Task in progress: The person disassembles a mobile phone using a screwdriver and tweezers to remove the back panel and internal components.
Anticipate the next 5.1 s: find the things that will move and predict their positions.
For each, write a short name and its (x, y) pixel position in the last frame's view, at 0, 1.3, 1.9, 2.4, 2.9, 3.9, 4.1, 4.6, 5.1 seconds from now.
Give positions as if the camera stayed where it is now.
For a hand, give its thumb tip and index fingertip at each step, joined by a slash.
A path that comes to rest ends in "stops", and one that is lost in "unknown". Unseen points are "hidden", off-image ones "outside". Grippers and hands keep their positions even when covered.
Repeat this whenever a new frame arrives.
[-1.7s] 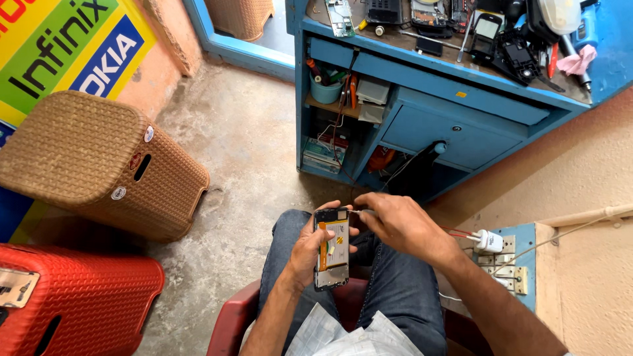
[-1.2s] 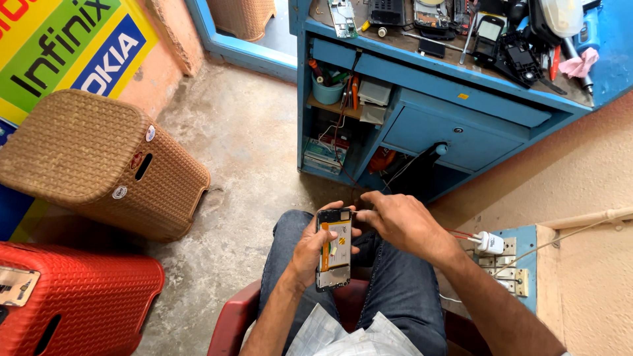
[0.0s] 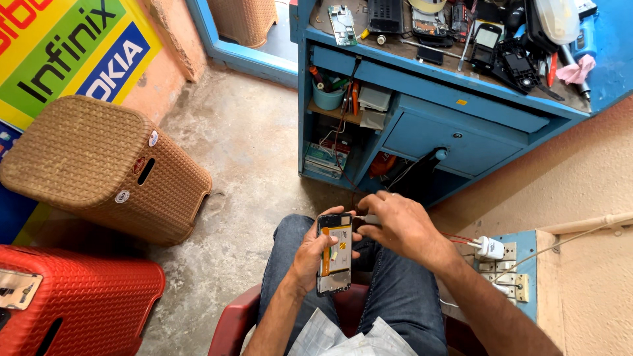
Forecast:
small grey screwdriver: (369, 220) (371, 225) (363, 226) (357, 226) (357, 224) (362, 224) (364, 225) (376, 207) (423, 31)
right hand: (365, 224)/(366, 205) (365, 229)/(368, 216) (359, 231)/(369, 225) (359, 227)/(364, 222) (358, 230)/(359, 213) (360, 228)/(363, 210) (364, 226)/(364, 218) (372, 214)/(374, 203) (427, 33)/(423, 25)

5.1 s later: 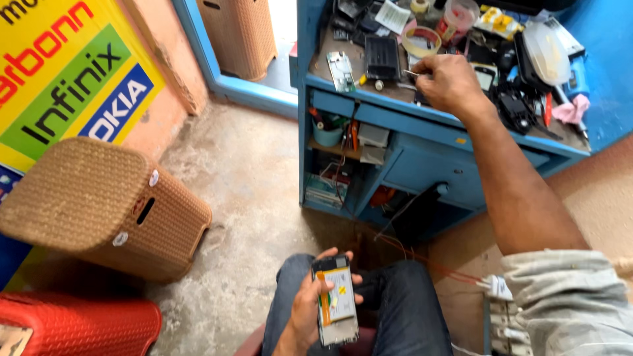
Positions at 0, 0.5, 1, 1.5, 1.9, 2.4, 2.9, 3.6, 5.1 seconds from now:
opened smartphone with exposed battery: (335, 301) (335, 283) (334, 286) (338, 299) (340, 303) (338, 304) (336, 302) (339, 297) (341, 300)
small grey screwdriver: (415, 75) (413, 62) (411, 47) (363, 252) (352, 273) (336, 272) (334, 267) (346, 263) (359, 257)
right hand: (419, 77)/(415, 69) (392, 62)/(390, 61) (398, 50)/(403, 48) (364, 265)/(358, 236) (349, 279)/(344, 263) (347, 281)/(337, 271) (341, 277)/(341, 268) (345, 277)/(343, 244) (350, 266)/(347, 250)

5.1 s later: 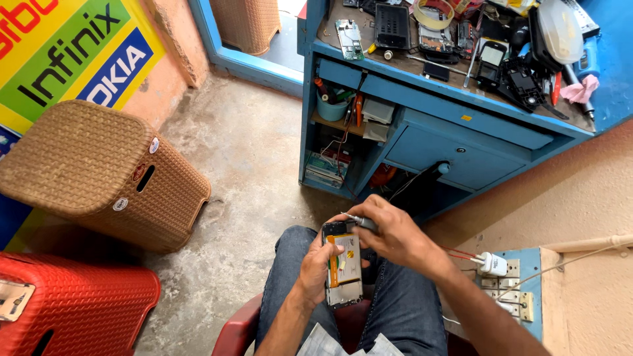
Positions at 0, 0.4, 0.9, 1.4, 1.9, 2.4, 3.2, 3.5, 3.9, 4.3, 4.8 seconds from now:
small grey screwdriver: (363, 222) (358, 229) (351, 231) (344, 236) (360, 244) (354, 240) stops
left hand: (340, 248)/(349, 216) (340, 249)/(351, 220) (340, 252)/(353, 225) (325, 235)/(359, 239) (314, 229)/(343, 216) (317, 230)/(345, 217) stops
right hand: (354, 230)/(351, 216) (347, 240)/(335, 220) (349, 238)/(342, 221) (347, 241)/(342, 220) (359, 250)/(358, 239) (353, 247)/(357, 236) (351, 247)/(355, 236) stops

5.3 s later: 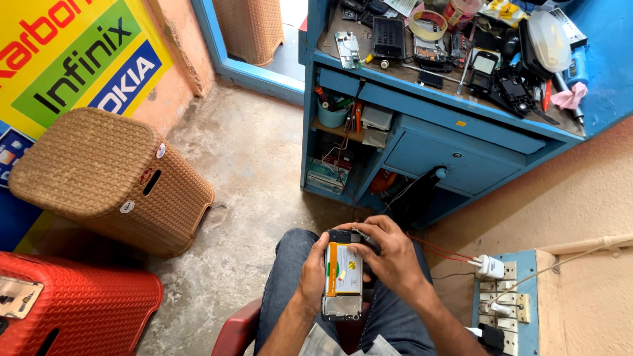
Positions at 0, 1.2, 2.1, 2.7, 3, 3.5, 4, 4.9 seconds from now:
small grey screwdriver: (368, 239) (353, 242) (370, 253) (351, 247) (352, 247) (364, 250) (363, 243) (349, 247)
left hand: (324, 234)/(358, 237) (322, 234)/(357, 247) (315, 230)/(347, 223) (318, 234)/(350, 226) (318, 232)/(349, 226) (315, 232)/(347, 226) (318, 236)/(342, 220) (326, 239)/(359, 257)
right hand: (352, 248)/(356, 226) (347, 247)/(349, 230) (358, 253)/(360, 242) (351, 253)/(354, 243) (350, 252)/(354, 242) (356, 253)/(362, 245) (354, 250)/(355, 231) (345, 249)/(347, 235)

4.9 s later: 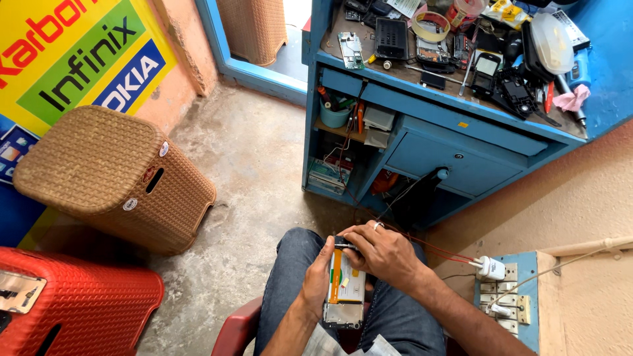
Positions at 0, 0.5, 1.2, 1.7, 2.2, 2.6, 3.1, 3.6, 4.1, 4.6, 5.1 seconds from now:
opened smartphone with exposed battery: (345, 281) (346, 281) (342, 276) (337, 276) (336, 266) (338, 274) (341, 280) (336, 277) (343, 267) stops
small grey screwdriver: (349, 247) (355, 243) (427, 66) (402, 32) (378, 136) (363, 228) (395, 225) (538, 133) (540, 101) (537, 106) (537, 106)
small black phone speaker cover: (343, 241) (346, 239) hidden hidden (397, 43) stops
left hand: (326, 238)/(360, 257) (323, 235)/(366, 252) (319, 231)/(354, 227) (312, 242)/(344, 236) (307, 223)/(345, 216) (306, 227)/(351, 221) (308, 231)/(356, 226) (307, 229)/(349, 227) (312, 221)/(365, 229) (320, 221)/(360, 223) (325, 224)/(359, 219)
right hand: (345, 249)/(347, 235) (349, 246)/(351, 230) (416, 73)/(427, 64) (396, 36)/(408, 32) (391, 155)/(386, 138) (362, 237)/(358, 223) (393, 233)/(391, 219) (527, 144)/(532, 131) (547, 109)/(548, 103) (407, 205)/(406, 197) (348, 242)/(349, 235)

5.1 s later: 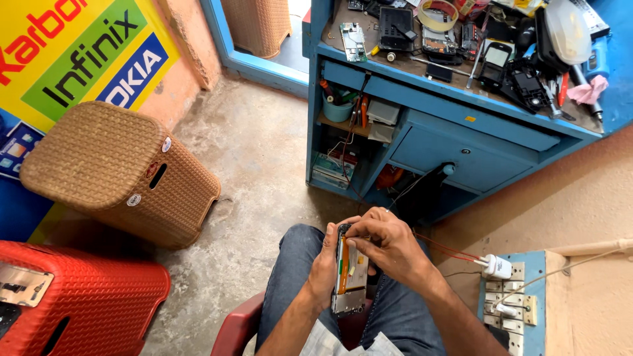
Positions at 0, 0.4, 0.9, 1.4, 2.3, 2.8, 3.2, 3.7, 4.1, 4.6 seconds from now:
left hand: (328, 224)/(363, 219) (329, 224)/(368, 230) (327, 223)/(368, 228) (326, 224)/(365, 222) (328, 238)/(348, 209) (331, 243)/(347, 210) (332, 244)/(347, 210) (320, 232)/(355, 213) stops
right hand: (351, 242)/(352, 235) (351, 242)/(353, 236) (348, 238)/(352, 234) (351, 239)/(350, 231) (343, 246)/(344, 244) (343, 248)/(344, 248) (343, 250)/(347, 252) (359, 239)/(356, 224) (357, 254)/(357, 228) (371, 240)/(369, 232)

